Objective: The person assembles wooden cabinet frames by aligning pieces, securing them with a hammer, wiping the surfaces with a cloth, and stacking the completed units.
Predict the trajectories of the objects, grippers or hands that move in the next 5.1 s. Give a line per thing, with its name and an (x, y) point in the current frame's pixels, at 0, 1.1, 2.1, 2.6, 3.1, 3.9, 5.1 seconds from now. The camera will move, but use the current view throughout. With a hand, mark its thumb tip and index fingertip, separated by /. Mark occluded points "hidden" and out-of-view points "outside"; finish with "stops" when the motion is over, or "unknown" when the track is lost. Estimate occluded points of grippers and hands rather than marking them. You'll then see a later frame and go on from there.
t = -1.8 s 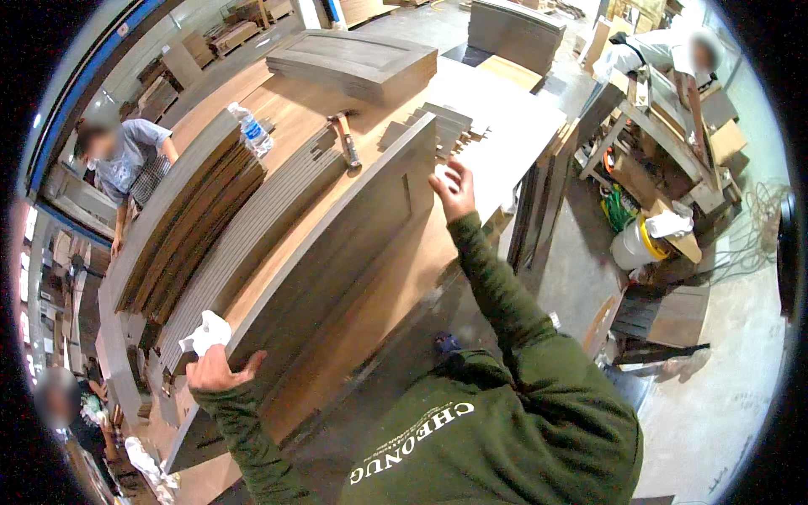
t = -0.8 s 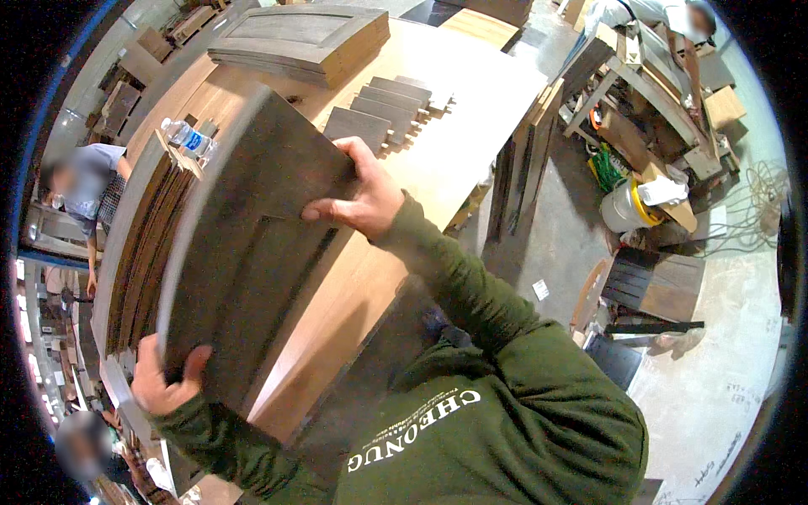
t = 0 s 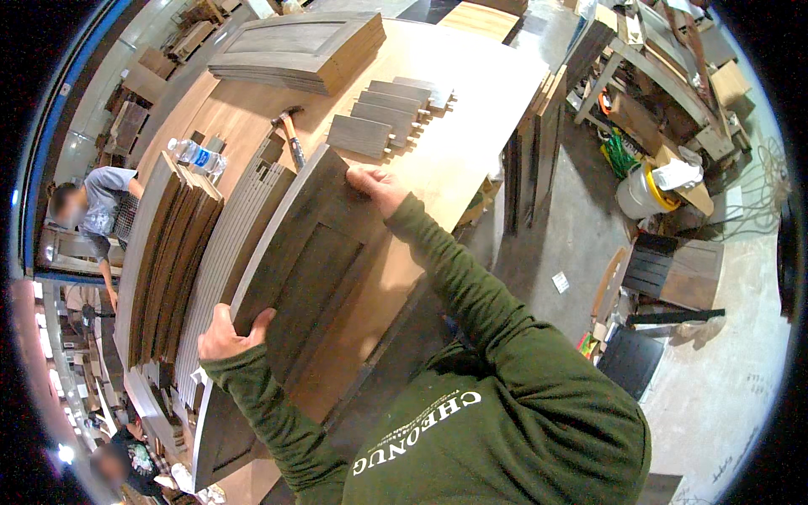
dark gray wooden cabinet door: (288, 300) (264, 399) (241, 431) (245, 422) (262, 346) (226, 431) (242, 412)
claw hammer with black grip: hidden hidden hidden (209, 475) (209, 475) (209, 475) (228, 435)
left hand: (275, 308)/(232, 321) (274, 333)/(239, 328) (219, 457)/(201, 461) (221, 460)/(207, 463) (212, 467)/(197, 462) (225, 450)/(215, 449) (239, 427)/(239, 433)
right hand: (349, 170)/(340, 178) (268, 248)/(291, 222) (265, 360)/(249, 332) (283, 340)/(263, 318) (265, 305)/(250, 289) (228, 428)/(212, 402) (239, 411)/(221, 392)

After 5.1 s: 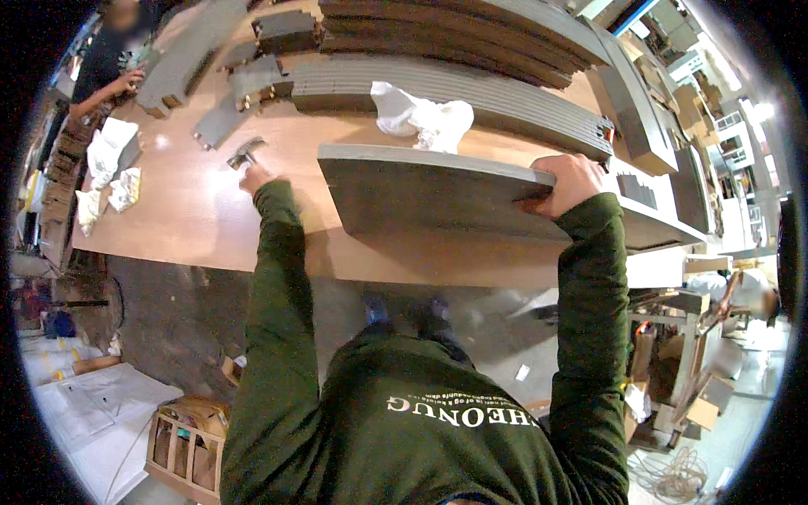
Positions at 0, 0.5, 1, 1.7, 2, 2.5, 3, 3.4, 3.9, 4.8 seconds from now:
dark gray wooden cabinet door: (511, 206) (529, 208) (532, 214) (544, 215) (544, 217) (539, 215) (535, 216) (529, 217) (584, 233) (629, 237)
claw hammer with black grip: (252, 162) (200, 229) (265, 203) (325, 173) (253, 108) (326, 197) (170, 125) (200, 110) (325, 146) (734, 222)
left hand: (278, 172)/(266, 175) (211, 255)/(220, 223) (204, 245)/(197, 186) (300, 220)/(288, 144) (286, 188)/(243, 104) (309, 253)/(291, 166) (184, 215)/(162, 123) (253, 210)/(213, 100) (319, 195)/(310, 138) (725, 231)/(738, 212)
right hand: (527, 207)/(541, 177) (509, 206)/(536, 186) (509, 208)/(535, 186) (512, 203)/(533, 182) (512, 203)/(537, 186) (506, 202)/(532, 181) (511, 206)/(536, 182) (505, 205)/(531, 182) (494, 200)/(509, 173) (632, 222)/(640, 209)

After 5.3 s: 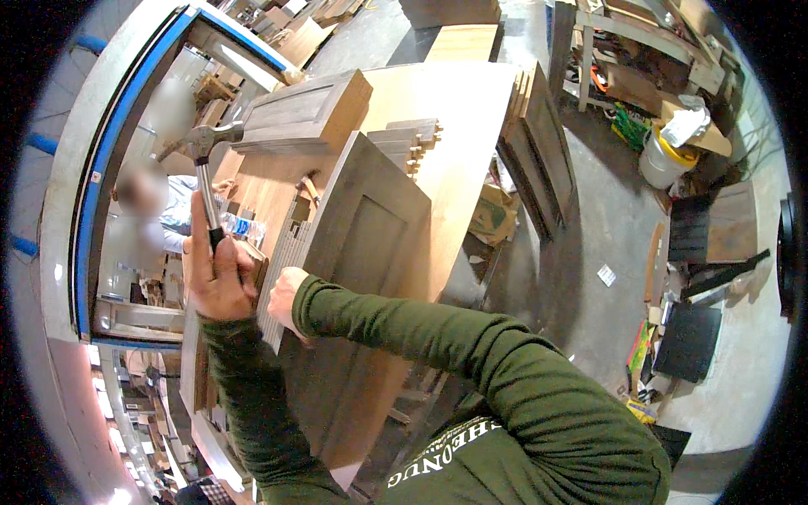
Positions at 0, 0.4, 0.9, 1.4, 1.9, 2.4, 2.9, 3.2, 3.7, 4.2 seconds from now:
dark gray wooden cabinet door: (341, 297) (348, 290) (328, 321) (322, 345) (338, 317) (323, 347) (330, 377) (301, 419) (327, 374) (349, 325)
claw hammer with black grip: (208, 202) (246, 231) (250, 402) (275, 375) (221, 381) (232, 423) outside (315, 490) stops
left hand: (228, 243)/(208, 203) (252, 272)/(235, 226) (251, 416)/(239, 390) (264, 410)/(238, 379) (230, 402)/(204, 376) (234, 440)/(214, 424) outside (286, 471)/(280, 469) (282, 473)/(280, 457) (286, 399)/(277, 392)
right hand: (309, 336)/(301, 314) (274, 327)/(283, 321) (343, 262)/(333, 239) (333, 265)/(324, 246) (341, 271)/(334, 246) (346, 258)/(340, 233) (347, 247)/(330, 230) (306, 369)/(288, 345) (321, 364)/(311, 345) (347, 281)/(327, 272)

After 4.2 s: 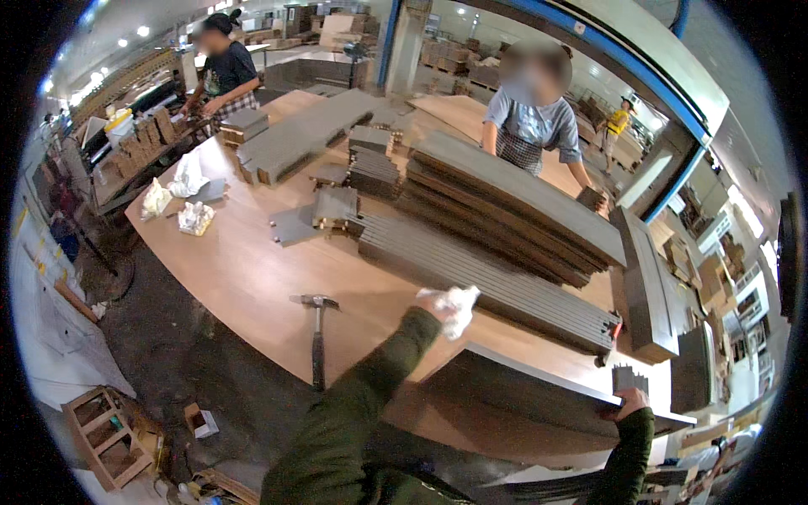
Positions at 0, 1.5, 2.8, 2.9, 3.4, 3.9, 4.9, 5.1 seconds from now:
dark gray wooden cabinet door: (555, 404) (626, 423) (652, 418) (655, 420) (656, 431) (607, 411) (538, 402) (550, 413)
crumpled white cloth: (454, 309) (570, 400) (654, 404) (647, 418) (659, 421) (533, 418) (372, 279) (394, 295)
left hand: (461, 320)/(458, 299) (607, 422)/(604, 398) (644, 442)/(652, 431) (643, 444)/(651, 434) (631, 430)/(638, 415) (546, 435)/(552, 420) (416, 347)/(402, 320) (447, 364)/(434, 340)
right hand: (611, 418)/(612, 398) (616, 403)/(623, 392) (599, 398)/(603, 386) (599, 398)/(604, 389) (605, 409)/(608, 397) (615, 393)/(626, 373) (641, 394)/(639, 393) (642, 400)/(639, 399)

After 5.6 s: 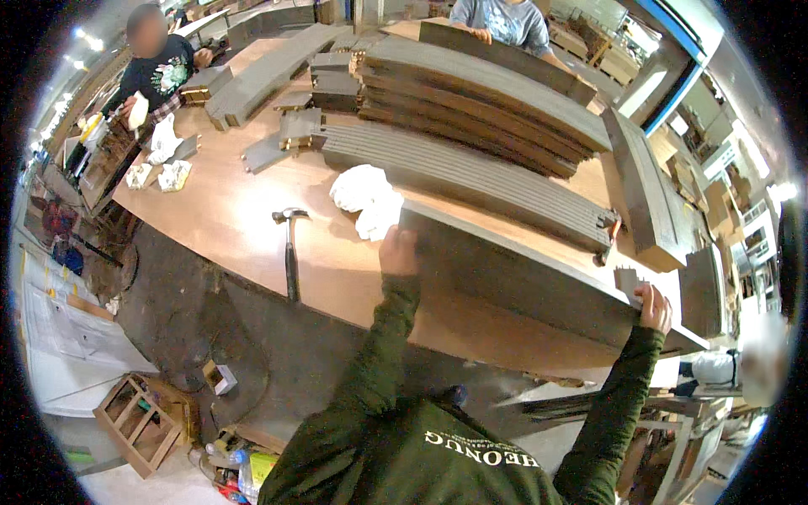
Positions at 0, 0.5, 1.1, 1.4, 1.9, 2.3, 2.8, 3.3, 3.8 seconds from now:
dark gray wooden cabinet door: (543, 284) (510, 342) (497, 379) (504, 365) (565, 377) (602, 415) (599, 416) (608, 405) (608, 405)
left hand: (406, 232)/(409, 231) (327, 295)/(376, 276) (366, 346)/(370, 346) (348, 338)/(346, 334) (531, 341)/(522, 334) (637, 423)/(634, 416) (633, 423)/(634, 418) (634, 411)/(639, 410) (648, 411)/(647, 405)
right hand: (650, 286)/(643, 292) (660, 368)/(675, 376) (559, 430)/(558, 427) (558, 420)/(553, 412) (572, 454)/(571, 441) (580, 435)/(574, 425) (593, 415)/(582, 406) (585, 425)/(581, 419) (556, 474)/(551, 475)

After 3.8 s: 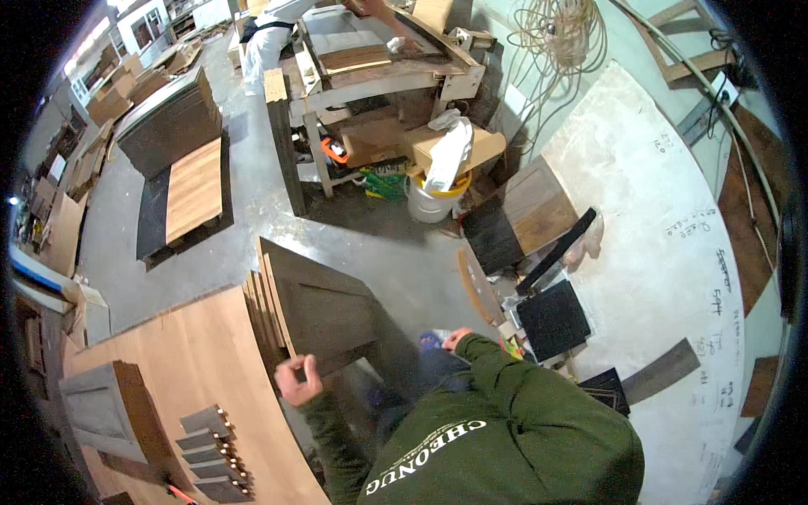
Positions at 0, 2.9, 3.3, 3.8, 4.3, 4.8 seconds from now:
long white rag: (448, 149) (373, 324) (351, 335) (338, 296) (441, 144) (439, 155)
left hand: (309, 356)/(302, 364) (238, 306)/(217, 287) (260, 302)/(232, 282) (266, 308)/(237, 300) (331, 295)/(299, 290) (429, 356)/(428, 365)
right hand: (440, 345)/(443, 346) (369, 344)/(373, 344) (340, 364)/(341, 359) (354, 295)/(356, 291) (470, 132)/(481, 130) (477, 259)/(475, 256)

